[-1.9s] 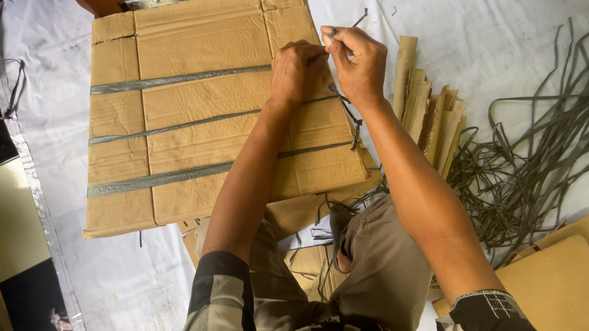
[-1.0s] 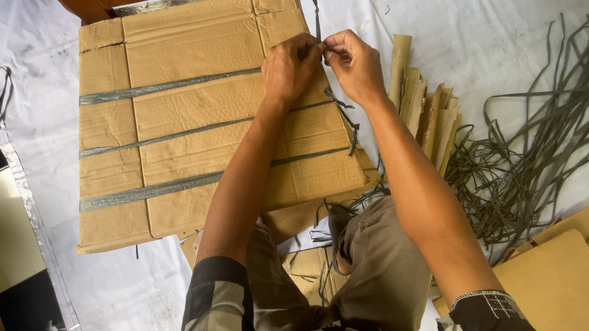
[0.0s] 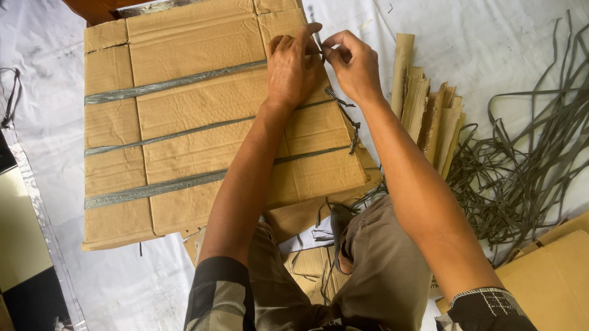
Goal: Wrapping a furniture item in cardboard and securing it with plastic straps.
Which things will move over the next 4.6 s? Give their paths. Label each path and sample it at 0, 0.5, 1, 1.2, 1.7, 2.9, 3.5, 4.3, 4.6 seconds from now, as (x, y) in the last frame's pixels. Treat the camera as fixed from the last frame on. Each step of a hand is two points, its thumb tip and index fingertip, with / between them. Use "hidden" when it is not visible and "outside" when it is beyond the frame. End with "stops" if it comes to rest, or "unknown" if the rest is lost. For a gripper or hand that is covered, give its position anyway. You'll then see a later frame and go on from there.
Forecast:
left hand: (314, 57)/(319, 28) (311, 53)/(316, 41) (321, 51)/(316, 40) (321, 55)/(317, 49) (315, 53)/(306, 52) (325, 49)/(315, 52) (319, 38)/(307, 48) (319, 38)/(317, 39) (316, 54)/(320, 46)
right hand: (326, 48)/(328, 45) (323, 52)/(319, 58) (325, 44)/(324, 59) (326, 45)/(324, 60) (327, 51)/(329, 61) (322, 51)/(326, 61) (333, 51)/(335, 70) (323, 55)/(317, 56) (327, 53)/(327, 60)

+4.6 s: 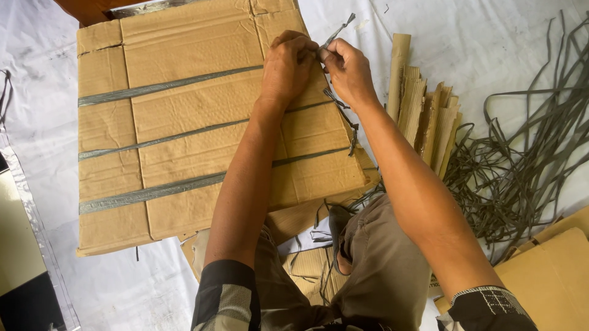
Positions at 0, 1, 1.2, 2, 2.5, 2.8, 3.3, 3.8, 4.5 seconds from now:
left hand: (310, 54)/(315, 46) (309, 51)/(309, 47) (309, 50)/(309, 46) (307, 48)/(308, 46) (316, 49)/(309, 49) (312, 49)/(307, 50) (303, 43)/(300, 43) (309, 38)/(311, 29) (309, 56)/(312, 52)
right hand: (321, 53)/(321, 60) (322, 50)/(319, 47) (317, 52)/(316, 46) (324, 53)/(322, 59) (326, 50)/(321, 53) (326, 66)/(324, 70) (330, 74)/(331, 76) (327, 82)/(325, 78) (341, 87)/(341, 83)

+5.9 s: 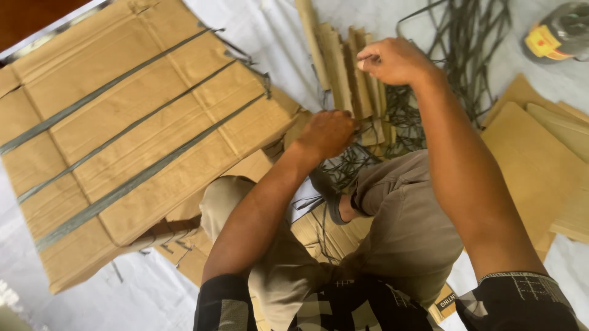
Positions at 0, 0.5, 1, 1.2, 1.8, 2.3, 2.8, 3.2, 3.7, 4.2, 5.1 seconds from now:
dark grey plastic strap: hidden hidden hidden hidden (439, 119) (408, 99) (360, 103) (322, 120) (296, 141) (276, 157) (265, 164)
left hand: (355, 140)/(356, 131) (341, 164)/(341, 163) (331, 185)/(333, 179) (340, 176)/(343, 172) (347, 176)/(346, 176) (348, 162)/(347, 160) (333, 129)/(337, 134) (308, 134)/(307, 130) (267, 170)/(268, 163) (257, 177)/(258, 168) (237, 178)/(237, 167)
right hand: (360, 62)/(362, 54) (420, 99)/(421, 94) (436, 134)/(438, 130) (426, 135)/(433, 126) (430, 136)/(428, 128) (414, 91)/(410, 86) (345, 122)/(337, 116) (326, 124)/(330, 118) (311, 136)/(313, 131) (298, 170)/(288, 166) (288, 171)/(292, 167)

